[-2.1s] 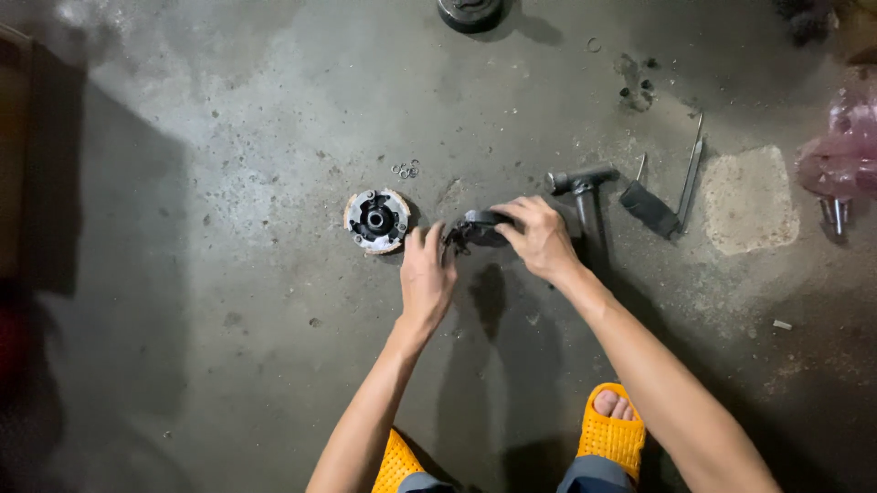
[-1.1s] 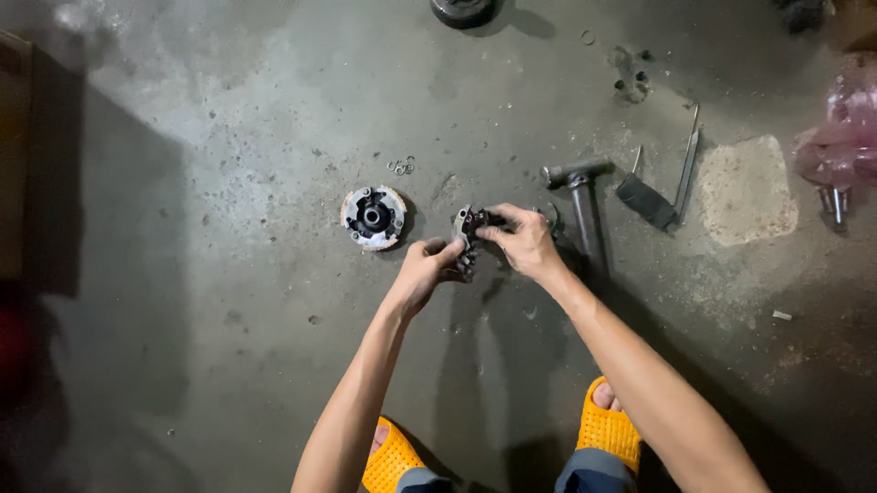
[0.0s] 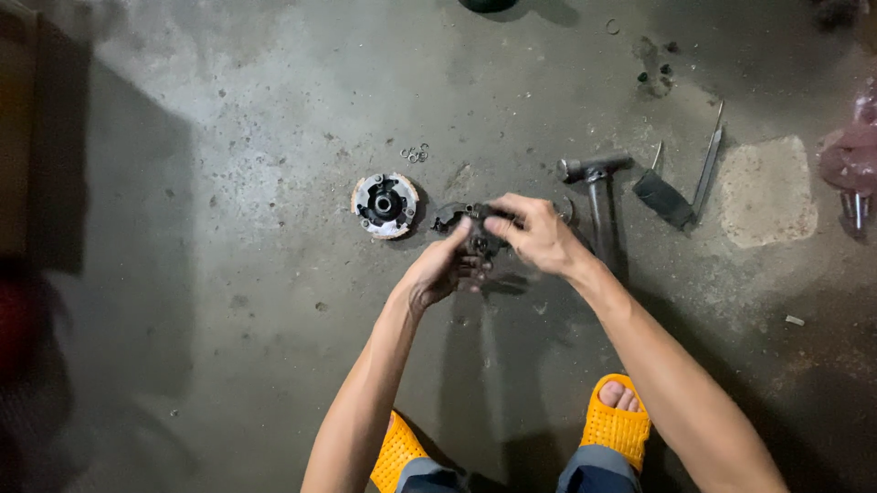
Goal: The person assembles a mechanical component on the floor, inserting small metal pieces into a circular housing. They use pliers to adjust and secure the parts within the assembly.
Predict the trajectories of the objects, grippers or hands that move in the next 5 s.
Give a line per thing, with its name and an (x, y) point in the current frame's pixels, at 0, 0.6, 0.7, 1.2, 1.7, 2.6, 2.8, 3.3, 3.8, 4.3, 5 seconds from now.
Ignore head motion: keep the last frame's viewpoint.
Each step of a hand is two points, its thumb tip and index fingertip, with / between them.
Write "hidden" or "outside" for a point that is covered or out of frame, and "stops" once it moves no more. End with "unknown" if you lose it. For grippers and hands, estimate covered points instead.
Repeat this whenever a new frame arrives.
dark curved clutch shoe: (480, 244) (463, 221) (467, 220) (470, 224) (473, 230) (427, 201) (452, 208) (441, 229) (442, 252) (455, 262) (420, 227)
curved clutch shoe with brassy edge: hidden (499, 218) (502, 218) (500, 214) (491, 221) (476, 234) stops
thin metal pick: (713, 141) (713, 141) (713, 141) (713, 141) (713, 141) (714, 149) (673, 162) (500, 221) (472, 249) (522, 220) (567, 195)
left hand: (469, 217)/(485, 246) (465, 228)/(464, 220) (469, 232)/(466, 223) (455, 239)/(458, 201) (472, 242)/(464, 227) (422, 223)/(413, 216) (451, 223)/(442, 219) (446, 234)/(434, 231) (446, 248)/(439, 242) (458, 267)/(458, 256) (413, 226)/(411, 217)
right hand: (488, 224)/(484, 217) (478, 241)/(488, 217) (468, 246)/(484, 220) (491, 238)/(503, 210) (479, 232)/(479, 198) (700, 119)/(717, 138) (710, 119)/(743, 106) (499, 224)/(496, 223) (465, 242)/(466, 241) (458, 253)/(476, 250) (506, 188)/(510, 194)

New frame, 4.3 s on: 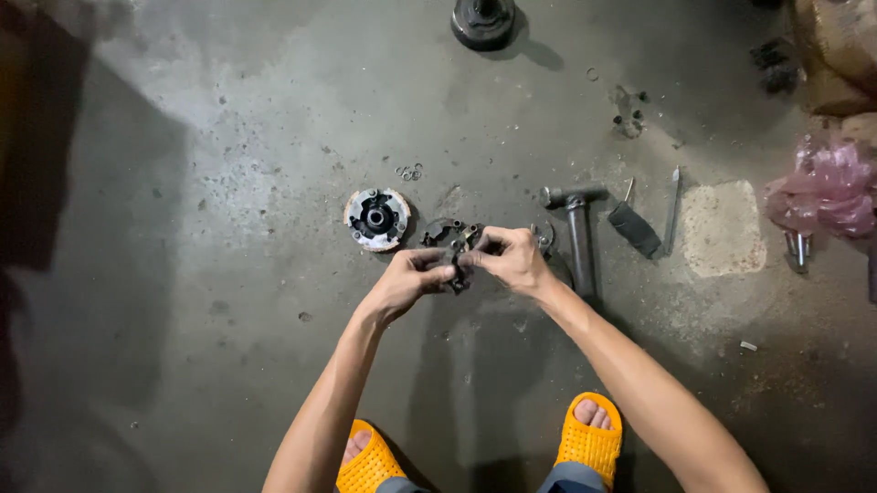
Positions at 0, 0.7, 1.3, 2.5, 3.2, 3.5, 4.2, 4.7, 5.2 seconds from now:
dark curved clutch shoe: (458, 267) (423, 236) (431, 251) (444, 284) stops
dark curved clutch shoe: (441, 231) (441, 231) (441, 231) (438, 226) (437, 241) (433, 219) (437, 232) (426, 234) (428, 257)
thin metal pick: (528, 229) (568, 211) (474, 236) (490, 234) (560, 209) (581, 202) (491, 261) (490, 249) (511, 227)
left hand: (459, 272)/(458, 262) (414, 230)/(412, 223) (429, 250)/(427, 242) (446, 232)/(442, 220) (449, 247)/(441, 233) (435, 223)/(429, 214) (440, 231)/(430, 226) (430, 236)/(419, 231) (422, 270)/(416, 246)
right hand: (460, 259)/(477, 257) (505, 200)/(508, 206) (468, 236)/(465, 235) (480, 235)/(477, 234) (452, 261)/(471, 263) (518, 198)/(520, 209) (450, 248)/(457, 242) (451, 241)/(454, 228) (494, 199)/(502, 197)

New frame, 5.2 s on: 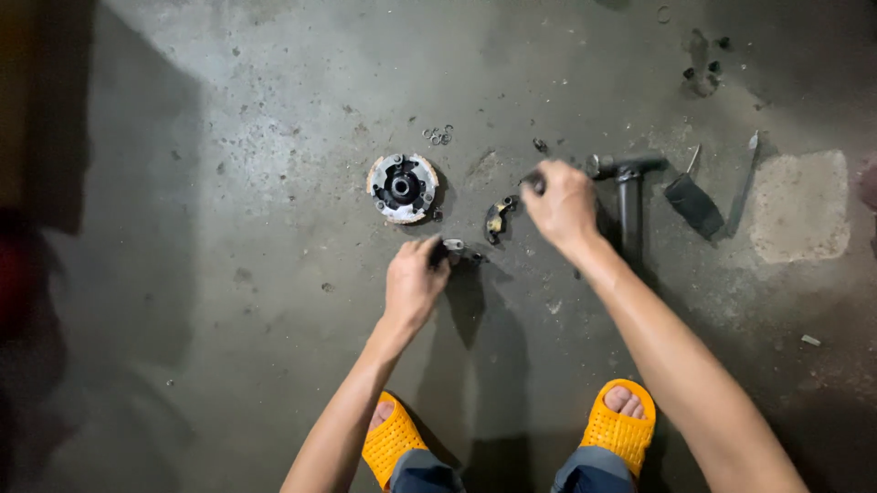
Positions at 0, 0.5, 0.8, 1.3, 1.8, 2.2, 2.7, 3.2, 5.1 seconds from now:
dark curved clutch shoe: (451, 251) (464, 266) (470, 275) (470, 275) (470, 275) (470, 275) (470, 275) (467, 260) hidden
curved clutch shoe with brassy edge: (497, 218) (495, 230) (494, 234) (490, 262) (490, 259) (495, 272) (436, 237) (452, 273) hidden
thin metal pick: (547, 227) (575, 198) (545, 233) (545, 250) (542, 253) hidden hidden hidden (527, 255)
left hand: (446, 265)/(439, 239) (488, 238)/(478, 225) (482, 223)/(481, 209) (477, 246)/(474, 232) (481, 243)/(478, 233) (490, 268)/(482, 242) (443, 254)/(434, 232) (459, 287)/(447, 257) unknown
right hand: (525, 190)/(534, 187) (553, 207)/(545, 195) (540, 239)/(536, 231) (521, 253)/(517, 250) (520, 257)/(518, 251) (488, 280)/(518, 280) (567, 184)/(570, 196) (494, 257)/(489, 234) (846, 53)/(873, 34)

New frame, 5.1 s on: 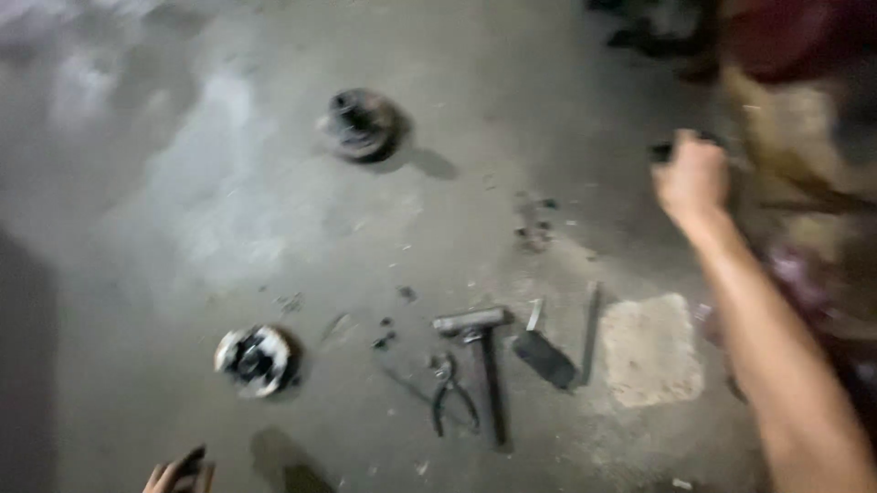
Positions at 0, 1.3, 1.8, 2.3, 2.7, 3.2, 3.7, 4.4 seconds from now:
round clutch assembly: (254, 360) (198, 443) (236, 439) (252, 425) (248, 427) (249, 419) (235, 415) (242, 414)
right hand: (665, 172)/(683, 156) (278, 383)/(290, 361) (278, 395)/(304, 377) (333, 376)/(343, 362) (382, 358)/(380, 346) (292, 387)/(291, 381) (267, 390)/(286, 376) (269, 395)/(294, 370)

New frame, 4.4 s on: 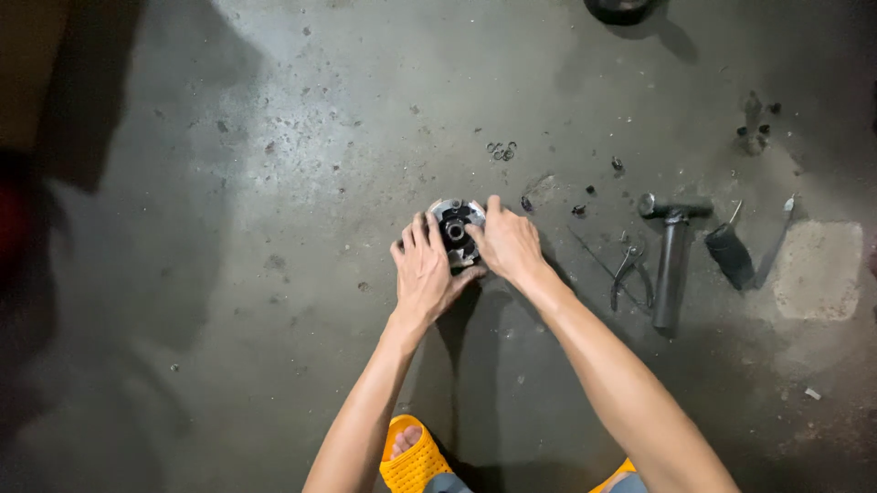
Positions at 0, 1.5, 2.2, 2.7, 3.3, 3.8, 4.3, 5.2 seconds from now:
small black rubber damper: (591, 189) (591, 189) (591, 189) (591, 189) (591, 189) (591, 189) (558, 195) hidden
left hand: (474, 275)/(430, 215) (464, 264)/(426, 211) (468, 264)/(427, 211) (467, 263)/(427, 212) (464, 272)/(425, 220) (453, 269)/(432, 204) (469, 271)/(432, 210) (470, 265)/(430, 209)
right hand: (471, 227)/(492, 211) (475, 219)/(481, 213) (469, 219)/(473, 208) (489, 205)/(495, 193) (491, 217)/(483, 184) (486, 226)/(492, 211) (547, 199)/(557, 194) (476, 222)/(488, 215)

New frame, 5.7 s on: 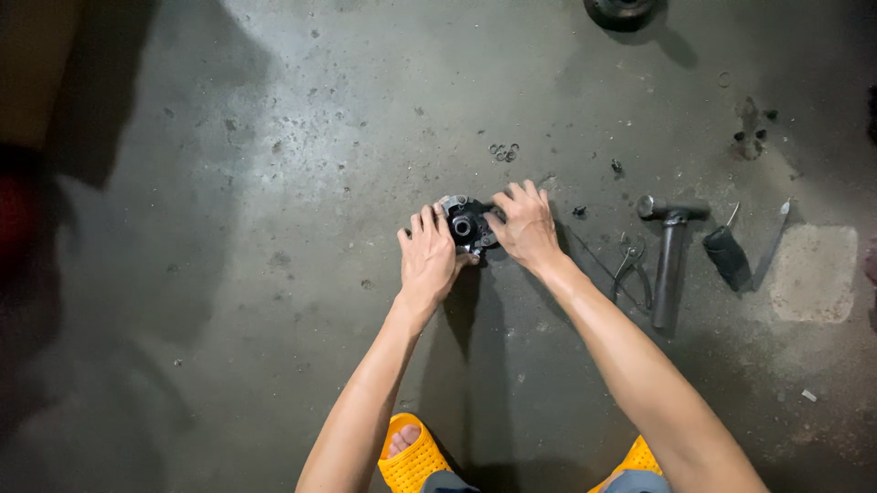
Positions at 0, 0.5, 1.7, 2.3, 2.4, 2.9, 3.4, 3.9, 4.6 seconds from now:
left hand: (475, 263)/(437, 207) (474, 264)/(438, 209) (475, 261)/(438, 206) (476, 267)/(445, 207) (471, 271)/(464, 200) (482, 269)/(497, 208) (477, 181)/(476, 169) (468, 175)/(461, 166) (446, 257)/(451, 252)
right hand: (488, 217)/(496, 210) (490, 216)/(484, 210) (487, 217)/(496, 210) (518, 216)/(511, 190) (558, 207)/(548, 183) (589, 178)/(588, 174) (510, 178)/(518, 174) (494, 202)/(499, 196) (462, 214)/(468, 209)

